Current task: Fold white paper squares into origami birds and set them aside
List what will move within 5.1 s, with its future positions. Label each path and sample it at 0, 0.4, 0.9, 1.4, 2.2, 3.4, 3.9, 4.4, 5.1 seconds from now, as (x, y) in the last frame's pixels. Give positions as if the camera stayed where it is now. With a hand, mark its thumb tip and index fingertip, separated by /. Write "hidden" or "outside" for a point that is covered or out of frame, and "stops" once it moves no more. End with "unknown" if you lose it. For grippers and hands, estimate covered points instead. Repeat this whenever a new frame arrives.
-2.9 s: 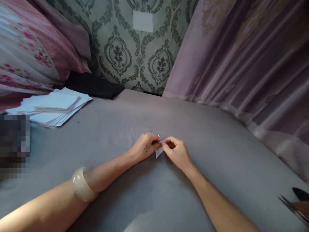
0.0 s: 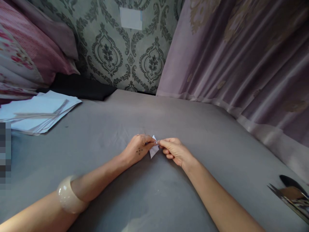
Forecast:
white origami bird: (154, 148) (154, 148) (154, 148) (155, 148) (155, 148) (155, 148) (153, 147) (151, 141) (152, 140)
left hand: (156, 143)/(158, 146) (156, 143)/(158, 146) (158, 143)/(158, 147) (157, 143)/(158, 148) (157, 143)/(160, 147) (158, 143)/(159, 149) (155, 141)/(155, 142) (148, 143)/(148, 139) (145, 141)/(147, 135)
right hand: (156, 143)/(160, 145) (157, 143)/(162, 145) (158, 142)/(161, 144) (159, 143)/(162, 145) (164, 143)/(164, 144) (162, 145)/(159, 146) (167, 142)/(164, 141) (156, 152)/(156, 152) (156, 143)/(154, 145)

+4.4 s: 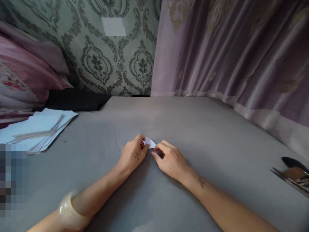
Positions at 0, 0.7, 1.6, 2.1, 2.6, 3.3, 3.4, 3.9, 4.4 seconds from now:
left hand: (146, 145)/(146, 141) (142, 143)/(144, 137) (150, 144)/(150, 146) (147, 144)/(150, 146) (148, 145)/(151, 146) (149, 145)/(151, 149) (149, 145)/(151, 149) (149, 145)/(152, 148) (148, 145)/(154, 147)
right hand: (155, 152)/(155, 153) (153, 144)/(152, 146) (154, 144)/(152, 143) (150, 144)/(149, 144) (149, 142)/(150, 146) (152, 144)/(154, 145) (152, 144)/(154, 145) (152, 144)/(155, 146) (154, 145)/(157, 147)

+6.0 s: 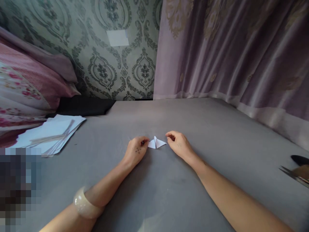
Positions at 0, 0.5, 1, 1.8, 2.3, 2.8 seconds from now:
white origami bird: (156, 143) (154, 144) (149, 143) (203, 114) (194, 108) (196, 108)
left hand: (147, 142)/(151, 142) (140, 136)/(141, 134) (141, 137)/(144, 135) (146, 138)/(146, 138) stops
right hand: (170, 138)/(165, 136) (163, 141)/(161, 142) (155, 145)/(157, 147) (205, 116)/(206, 118) (194, 109)/(198, 108) (196, 110)/(200, 109)

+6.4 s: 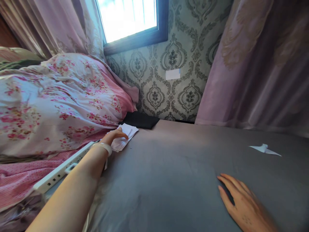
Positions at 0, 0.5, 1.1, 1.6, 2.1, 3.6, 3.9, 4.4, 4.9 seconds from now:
white paper square: (126, 130) (126, 130) (132, 114) (210, 172) (217, 187) (213, 186) stops
left hand: (126, 131)/(125, 129) (126, 133)/(123, 132) (135, 121)/(135, 121) (216, 183)/(213, 168) (213, 185)/(211, 187) (203, 182)/(199, 190) (201, 183)/(197, 189) (200, 182)/(197, 181) (210, 197)/(206, 200)
right hand: (220, 189)/(218, 178) (223, 188)/(218, 178) (226, 190)/(219, 180) (238, 180)/(225, 181) (230, 188)/(233, 205) (225, 190)/(234, 206) (223, 189)/(234, 203) (227, 192)/(234, 199) (228, 202)/(210, 191)

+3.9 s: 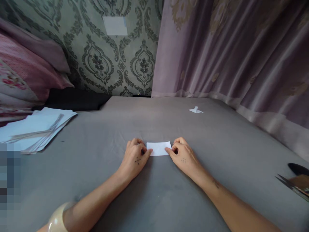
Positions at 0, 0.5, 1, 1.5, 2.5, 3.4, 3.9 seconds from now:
white paper square: (159, 149) (159, 149) (158, 149) (159, 149) (161, 146) (170, 156) (170, 172)
left hand: (151, 150)/(147, 156) (149, 149)/(147, 149) (156, 159)/(154, 161) (155, 156)/(150, 155) (156, 154)/(159, 150) (166, 157)/(163, 167) (170, 160)/(169, 170)
right hand: (167, 148)/(173, 155) (169, 148)/(174, 151) (169, 156)/(158, 153) (173, 154)/(169, 153) (172, 142)/(170, 141) (164, 155)/(164, 147) (168, 151)/(168, 154)

